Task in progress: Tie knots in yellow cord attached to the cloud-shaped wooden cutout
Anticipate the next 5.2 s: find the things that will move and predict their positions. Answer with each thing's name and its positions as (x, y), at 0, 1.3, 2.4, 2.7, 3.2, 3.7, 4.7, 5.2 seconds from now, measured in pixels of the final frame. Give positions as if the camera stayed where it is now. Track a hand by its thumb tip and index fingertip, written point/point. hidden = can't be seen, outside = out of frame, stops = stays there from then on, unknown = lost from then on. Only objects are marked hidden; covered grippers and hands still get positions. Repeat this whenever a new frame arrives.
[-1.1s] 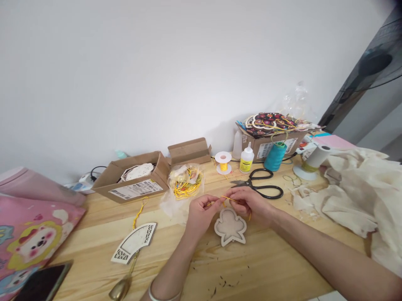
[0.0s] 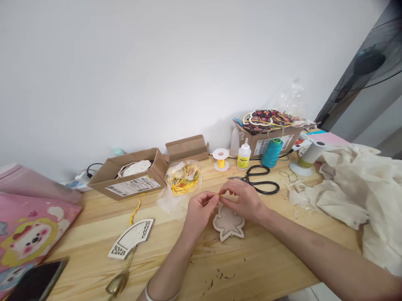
left hand: (220, 197)/(221, 199) (215, 195)/(211, 188) (212, 194)/(209, 189) (214, 196)/(213, 189) (219, 199)/(219, 196) (219, 199)/(218, 197) (221, 200)/(222, 199) (217, 198)/(221, 200)
right hand: (223, 197)/(221, 196) (223, 197)/(217, 194) (245, 174)/(252, 183) (220, 198)/(218, 191) (224, 192)/(222, 193) (226, 187)/(225, 190) (223, 192)/(221, 197) (225, 192)/(222, 197)

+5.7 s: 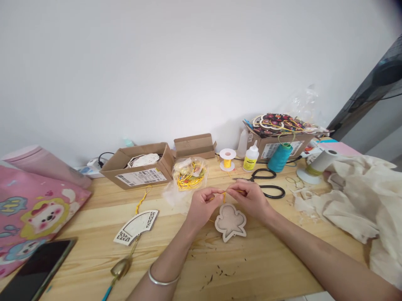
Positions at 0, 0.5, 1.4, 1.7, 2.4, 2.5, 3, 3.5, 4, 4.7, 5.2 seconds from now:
right hand: (229, 190)/(228, 194) (229, 190)/(230, 195) (229, 189)/(228, 193) (228, 193)/(228, 198) (228, 192)/(228, 196) (228, 193)/(228, 196) (229, 189)/(229, 193) (228, 190)/(229, 195) (230, 189)/(230, 195) (237, 179)/(236, 186) (238, 193)/(237, 194)

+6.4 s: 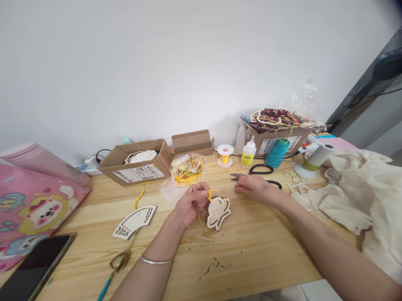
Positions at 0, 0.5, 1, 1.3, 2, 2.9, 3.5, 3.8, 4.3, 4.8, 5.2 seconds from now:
cloud-shaped wooden cutout: (218, 212) (218, 212) (219, 213) (219, 213) (220, 213) (220, 209) (218, 208) (220, 212) (223, 231) (230, 216) (231, 216)
yellow cord tied to the cutout: (209, 195) (210, 195) (210, 195) (211, 195) (211, 194) (210, 192) (209, 189) (212, 192) (220, 197) (222, 188) (223, 187)
left hand: (206, 193)/(206, 194) (207, 193)/(206, 194) (208, 193)/(207, 195) (208, 193)/(207, 194) (209, 192)/(206, 193) (207, 190)/(204, 192) (208, 186)/(201, 191) (212, 189)/(207, 191) (219, 190)/(219, 193) (222, 191)/(220, 188) (223, 191)/(222, 188)

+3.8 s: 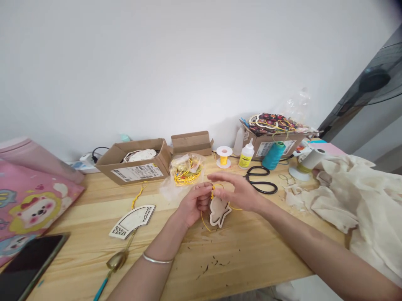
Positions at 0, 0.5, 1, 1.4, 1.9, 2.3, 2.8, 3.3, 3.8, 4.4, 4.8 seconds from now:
cloud-shaped wooden cutout: (219, 211) (222, 229) (229, 215) (230, 215) (227, 211) (229, 212) (228, 212) (230, 210) (227, 212) stops
yellow cord tied to the cutout: (213, 191) (220, 197) (221, 188) (223, 187) (221, 187) (224, 188) (224, 184) (224, 186) (219, 188) (218, 187) (214, 188)
left hand: (212, 188)/(207, 191) (218, 190)/(218, 192) (222, 191)/(220, 188) (222, 191)/(221, 188) (221, 189)/(219, 188) (223, 192)/(222, 191) (220, 189)/(220, 190) (220, 190)/(221, 189) (219, 188)/(223, 191) (218, 189)/(221, 187) (216, 189)/(217, 184)
right hand: (217, 186)/(211, 175) (222, 194)/(222, 200) (224, 183)/(223, 190) (225, 181)/(224, 188) (225, 180)/(224, 188) (226, 179)/(227, 187) (229, 175)/(230, 184) (227, 185)/(217, 182) (223, 191)/(217, 188) stops

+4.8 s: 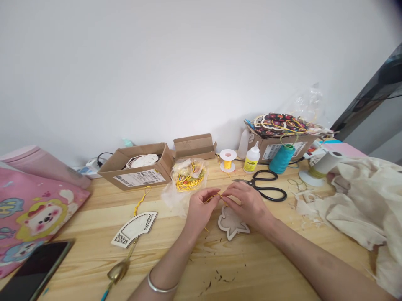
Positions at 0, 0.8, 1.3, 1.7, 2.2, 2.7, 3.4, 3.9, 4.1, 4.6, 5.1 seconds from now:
left hand: (220, 196)/(220, 190) (224, 198)/(223, 190) (220, 197)/(219, 189) (221, 197)/(220, 189) (224, 199)/(224, 195) (224, 200)/(224, 199) (224, 200)/(224, 199) (226, 201)/(226, 199) (225, 198)/(227, 201) (222, 197)/(225, 202) (225, 198)/(223, 196)
right hand: (225, 197)/(222, 197) (227, 196)/(227, 201) (237, 179)/(240, 183) (225, 197)/(223, 198) (227, 194)/(228, 202) (230, 190)/(228, 197) (232, 184)/(228, 183) (227, 195)/(224, 199) (228, 193)/(227, 198) (228, 194)/(228, 199) (228, 192)/(227, 196)

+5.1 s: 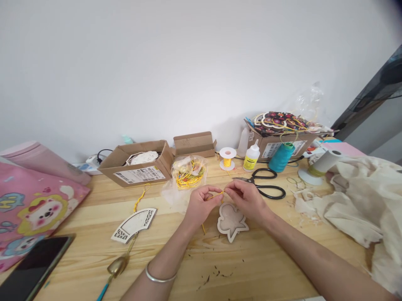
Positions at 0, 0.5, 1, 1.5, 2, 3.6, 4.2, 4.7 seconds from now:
cloud-shaped wooden cutout: (232, 222) (231, 223) (229, 220) (228, 219) (229, 217) (226, 216) (232, 224) (233, 225)
left hand: (224, 195)/(222, 193) (223, 195)/(220, 195) (220, 193)/(221, 193) (219, 192)/(219, 193) (222, 195)/(222, 194) (215, 191)/(215, 191) (204, 183)/(209, 184) (208, 185)/(205, 170)
right hand: (227, 189)/(226, 193) (228, 189)/(227, 194) (228, 188)/(226, 192) (228, 188)/(226, 193) (226, 191)/(223, 195) (248, 166)/(242, 171) (227, 192)/(227, 201) (229, 186)/(227, 191)

